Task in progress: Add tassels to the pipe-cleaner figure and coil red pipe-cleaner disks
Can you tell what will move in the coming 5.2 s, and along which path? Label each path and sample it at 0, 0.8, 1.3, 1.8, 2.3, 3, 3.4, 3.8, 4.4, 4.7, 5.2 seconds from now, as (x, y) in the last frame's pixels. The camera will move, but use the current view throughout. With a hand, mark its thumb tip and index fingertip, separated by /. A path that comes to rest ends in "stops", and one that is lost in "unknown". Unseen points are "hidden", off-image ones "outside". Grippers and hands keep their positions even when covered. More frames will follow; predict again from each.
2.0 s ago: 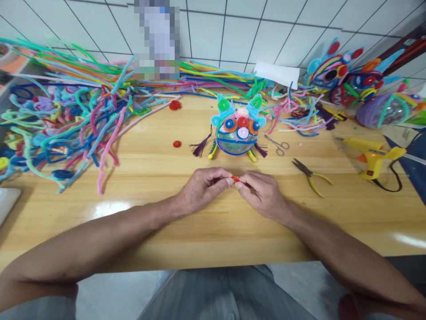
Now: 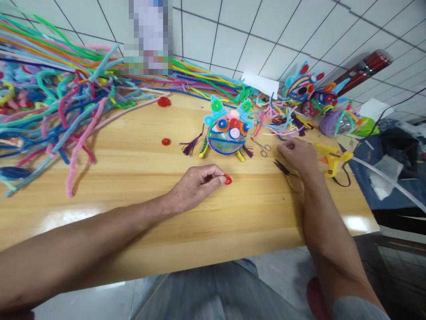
right hand: (281, 147)/(281, 149) (263, 160)/(261, 161) (253, 164)/(246, 164) (241, 177)/(230, 171) (238, 177)/(226, 172) (239, 177)/(226, 174) stops

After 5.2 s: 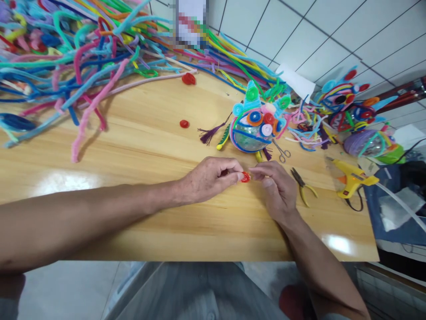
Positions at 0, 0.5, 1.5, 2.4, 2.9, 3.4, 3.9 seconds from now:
right hand: (264, 179)/(248, 172) (269, 172)/(257, 177) (260, 168)/(256, 187) (248, 176)/(248, 179) (248, 175)/(248, 179) (249, 176)/(249, 180) (246, 180)/(248, 182)

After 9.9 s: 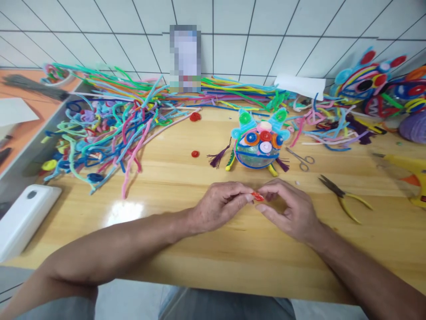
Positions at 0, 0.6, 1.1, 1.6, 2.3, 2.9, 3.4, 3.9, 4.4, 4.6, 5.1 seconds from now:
left hand: (253, 199)/(258, 199) (252, 199)/(257, 202) (253, 199)/(257, 202) (254, 198)/(258, 202) (254, 199)/(261, 202) (251, 198)/(259, 202) (252, 198)/(257, 204) (251, 198)/(254, 204) (253, 197)/(254, 203) stops
right hand: (257, 200)/(260, 197) (256, 200)/(261, 205) (257, 200)/(260, 203) stops

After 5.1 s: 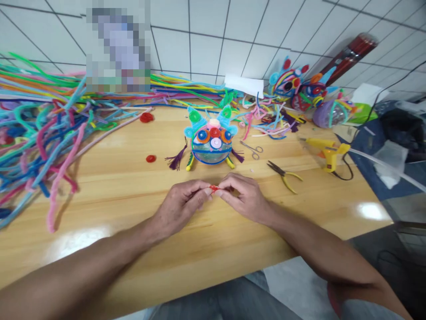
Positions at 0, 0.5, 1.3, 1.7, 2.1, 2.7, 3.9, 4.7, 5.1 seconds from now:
left hand: (212, 191)/(213, 199) (212, 191)/(215, 196) (212, 190)/(213, 197) (212, 191)/(213, 198) (214, 193)/(216, 195) (213, 191)/(214, 196) (214, 191)/(218, 194) stops
right hand: (216, 191)/(220, 195) (215, 191)/(221, 194) (218, 191)/(220, 187) (218, 189)/(223, 193) (219, 190)/(222, 194) (218, 188)/(221, 192) (218, 188)/(221, 191) (218, 190)/(215, 185) (219, 190)/(217, 184)

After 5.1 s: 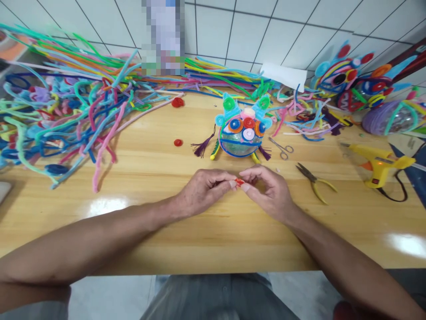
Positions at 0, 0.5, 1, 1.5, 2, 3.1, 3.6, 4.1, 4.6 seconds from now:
right hand: (241, 183)/(240, 177) (242, 183)/(245, 186) stops

